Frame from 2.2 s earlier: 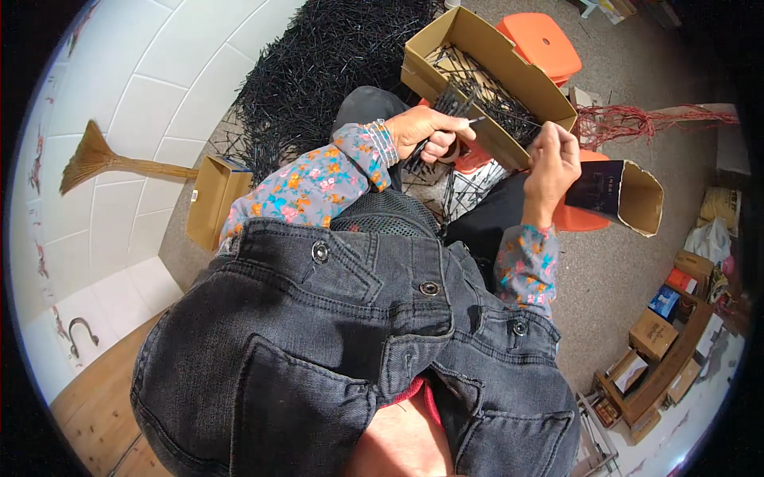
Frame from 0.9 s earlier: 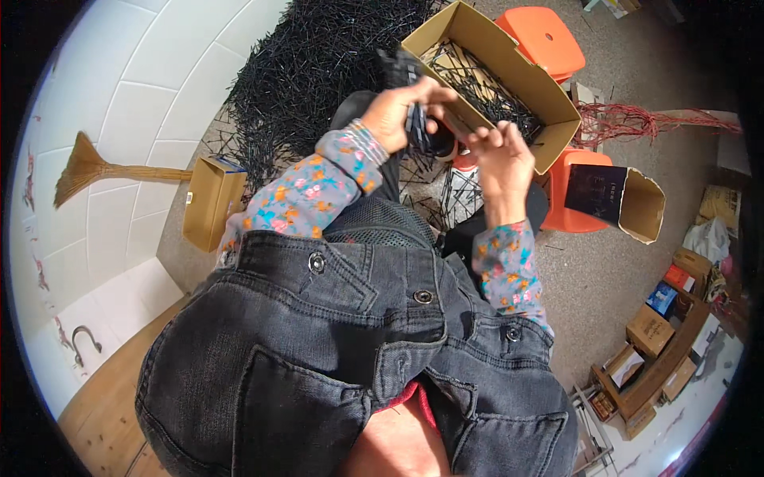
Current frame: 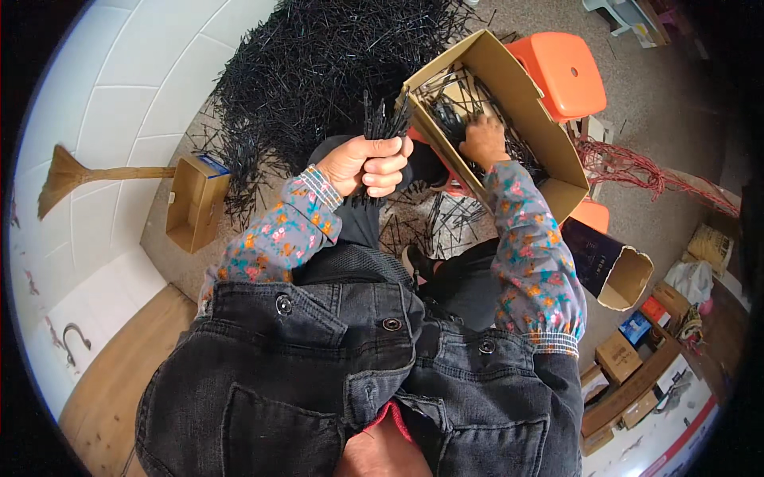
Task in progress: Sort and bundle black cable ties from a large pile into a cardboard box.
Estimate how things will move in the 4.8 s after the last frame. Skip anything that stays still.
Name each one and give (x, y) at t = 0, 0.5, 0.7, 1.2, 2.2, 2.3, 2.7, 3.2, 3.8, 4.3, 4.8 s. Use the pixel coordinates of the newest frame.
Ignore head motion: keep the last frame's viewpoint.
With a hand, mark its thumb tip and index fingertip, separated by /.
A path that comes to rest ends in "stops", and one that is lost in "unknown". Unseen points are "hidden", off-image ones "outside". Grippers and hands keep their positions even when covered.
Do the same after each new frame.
thick bundle of black cable ties: (380, 148) (384, 155) (385, 157) (405, 175) (451, 202) (429, 188) (442, 206) (415, 177) (416, 197) (416, 245) (433, 253)
small bunch of black cable ties: (466, 124) (526, 137) (527, 140) (562, 200) (503, 238) (503, 240) (488, 243) (481, 261) (493, 260) (474, 235) hidden
left hand: (396, 138)/(402, 155) (409, 143)/(408, 156) (412, 146)/(412, 157) (437, 177)/(435, 181) (490, 200)/(486, 206) (476, 172)/(474, 182) (488, 206)/(489, 207) (458, 152)/(459, 172) (457, 184)/(462, 197) (476, 216)/(461, 248) (478, 268)/(468, 282)
right hand: (462, 142)/(474, 132) (523, 120)/(514, 119) (525, 148)/(515, 153) (552, 189)/(546, 194) (508, 246)/(486, 243) (505, 253)/(482, 249) (488, 260)/(464, 263) (481, 261)/(461, 262) (490, 264)/(472, 256) (487, 254)/(496, 249) (491, 242)/(498, 245)

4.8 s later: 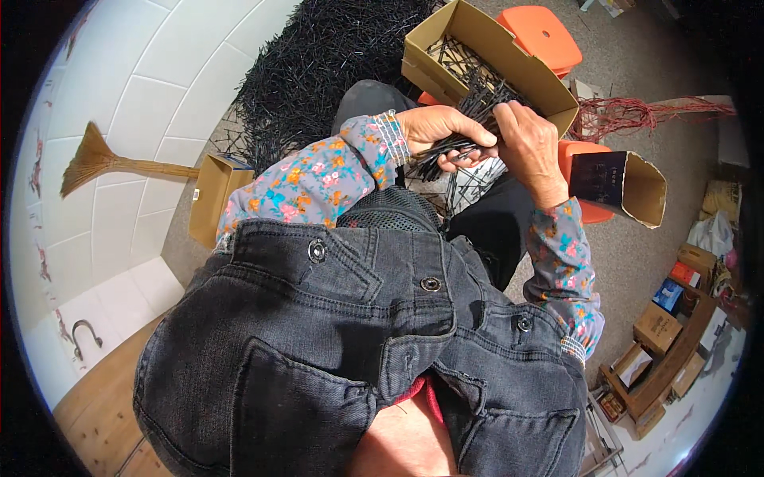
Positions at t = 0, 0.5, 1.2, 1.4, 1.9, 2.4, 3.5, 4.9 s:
thick bundle of black cable ties: (451, 138) (460, 134) (456, 114) (453, 110) (457, 150) (442, 105) (469, 131) (629, 179)
left hand: (492, 136)/(488, 158) (481, 132)/(483, 148) (476, 110)/(485, 108) (468, 111)/(479, 109) (481, 134)/(491, 143) (454, 77)/(466, 83) (477, 121)/(487, 110) (393, 87)/(395, 73)
right hand: (499, 126)/(504, 120) (532, 136)/(534, 116) (473, 138)/(470, 165) (506, 116)/(493, 137) (502, 69)/(454, 78) (492, 121)/(453, 111) (450, 148)/(444, 153) (624, 200)/(631, 200)

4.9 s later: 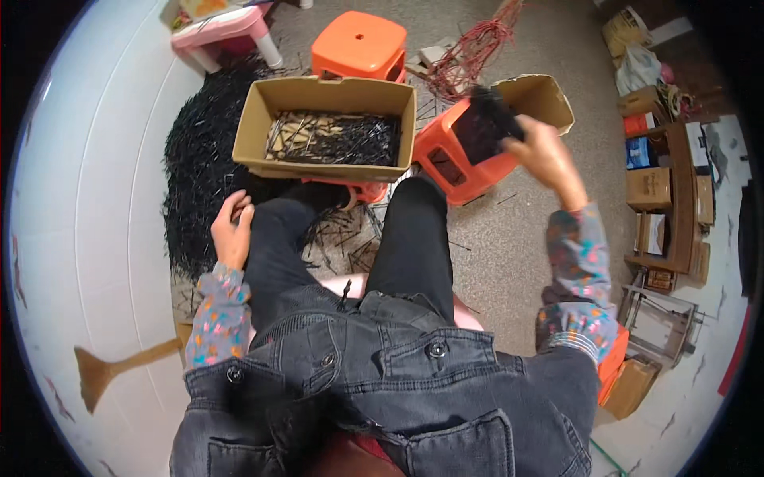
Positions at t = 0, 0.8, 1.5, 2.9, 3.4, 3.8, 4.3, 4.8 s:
thick bundle of black cable ties: (498, 117) (505, 138) (508, 132) (500, 131) (499, 129) (505, 132) (505, 132) (505, 122)
left hand: (249, 208)/(244, 195) (236, 219)/(233, 209) (237, 221)/(234, 212) (234, 222)/(232, 215) (229, 224)/(227, 218) unknown
right hand: (506, 142)/(515, 135) (507, 157)/(507, 156) (503, 156)/(504, 153) (499, 135)/(505, 133) (484, 134)/(491, 139) (484, 149)/(489, 147) (511, 114)/(514, 112) (529, 137)/(530, 144)

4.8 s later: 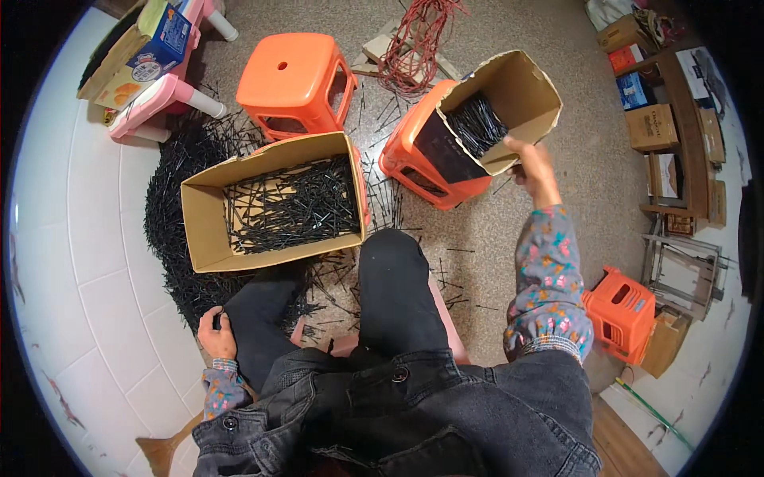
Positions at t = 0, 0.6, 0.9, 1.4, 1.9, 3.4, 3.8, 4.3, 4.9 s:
dark purple cardboard box: (492, 117) (484, 121) (486, 119) (469, 140) stops
thick bundle of black cable ties: (476, 124) (462, 129) (473, 127) (452, 153) hidden hidden hidden hidden hidden
loose handful of black cable ties: hidden hidden hidden hidden hidden hidden (323, 187) (323, 175) (284, 181)
left hand: (223, 317)/(219, 309) (220, 314)/(216, 308) (222, 315)/(218, 308) (229, 306)/(224, 300) (235, 301)/(232, 296) (272, 315)/(267, 315) (272, 311)/(267, 312) (272, 310)/(266, 309) (251, 277)/(252, 274)
right hand: (509, 139)/(513, 142) (512, 158)/(513, 143) (515, 146)/(515, 140) (395, 182)/(389, 163) (342, 259)/(335, 240) (324, 199)/(351, 174) (319, 198)/(346, 166) (319, 177)/(321, 160) (289, 179)/(289, 172)

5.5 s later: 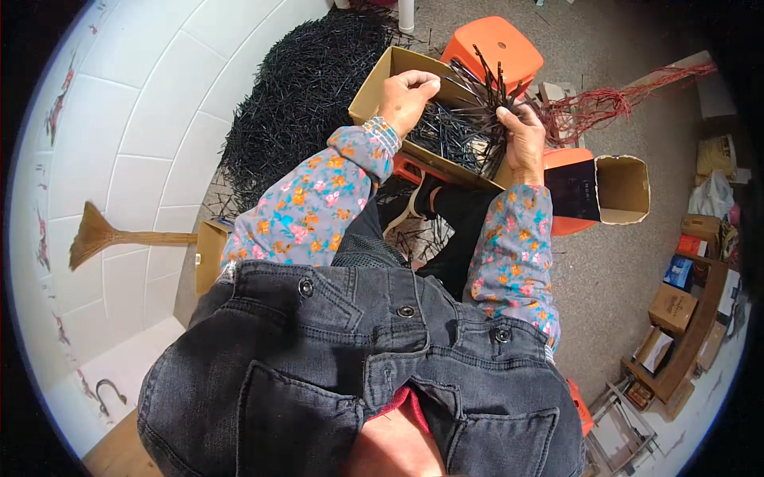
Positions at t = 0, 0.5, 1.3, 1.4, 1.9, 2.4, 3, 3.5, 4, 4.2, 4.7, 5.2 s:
thin bundle of black cable ties: hidden hidden (454, 78) (451, 74) (458, 69) (437, 59) (456, 79) (458, 82) (412, 34) (463, 53) (448, 52) (477, 73)
left hand: (438, 84)/(439, 81) (458, 92)/(462, 85) (471, 83)/(477, 79) (473, 77)/(479, 76) (475, 63)/(484, 75) (431, 38)/(447, 51) (482, 86)/(473, 88) (483, 93)/(477, 93) (439, 32)/(449, 46) (477, 58)/(472, 71) (468, 55)/(464, 63) (489, 86)/(475, 80)
right hand: (501, 111)/(504, 103) (499, 110)/(501, 100) (496, 111)/(498, 100) (494, 111)/(495, 100) (491, 111)/(489, 99) (494, 109)/(488, 103) (494, 108)/(488, 101) (490, 106)/(484, 99) (490, 107)/(486, 105) (487, 108)/(488, 103) stops

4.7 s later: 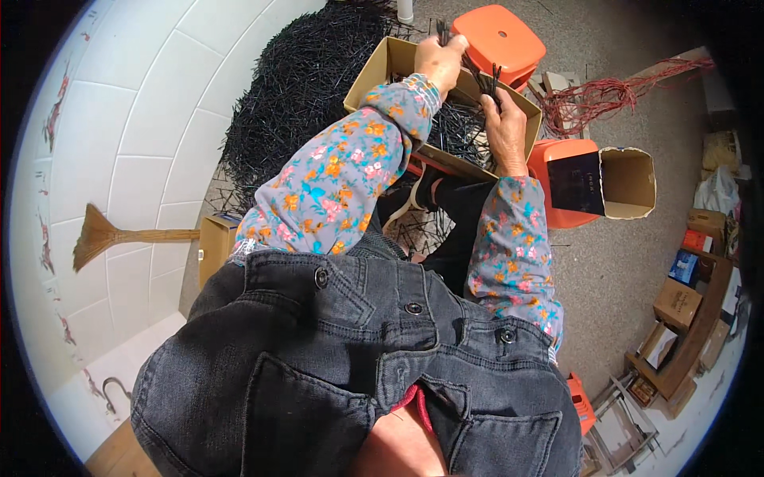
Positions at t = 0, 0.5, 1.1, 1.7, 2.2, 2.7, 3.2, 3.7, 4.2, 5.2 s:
loose handful of black cable ties: (491, 95) (487, 98) (503, 100) (510, 105) (514, 106) (509, 103) (499, 100) (499, 100) (488, 102) (476, 105)
thin bundle of black cable ties: (444, 41) (475, 62) (396, 43) (447, 112) (412, 85) (440, 142) (430, 94) (392, 70) (447, 74) (405, 121)
left hand: (465, 44)/(461, 52) (488, 75)/(473, 69) (419, 30)/(425, 41) (478, 118)/(477, 106) (434, 71)/(436, 86) (467, 125)/(472, 135) (454, 81)/(460, 83) (415, 50)/(424, 58) (479, 80)/(480, 82) (440, 100)/(441, 122)
right hand: (484, 98)/(489, 94) (480, 99)/(486, 91) (500, 93)/(496, 95) (518, 92)/(510, 93) (524, 93)/(514, 88) (524, 91)/(510, 83) (506, 90)/(491, 87) (508, 91)/(493, 86) (490, 92)/(478, 90) (472, 98)/(467, 99)

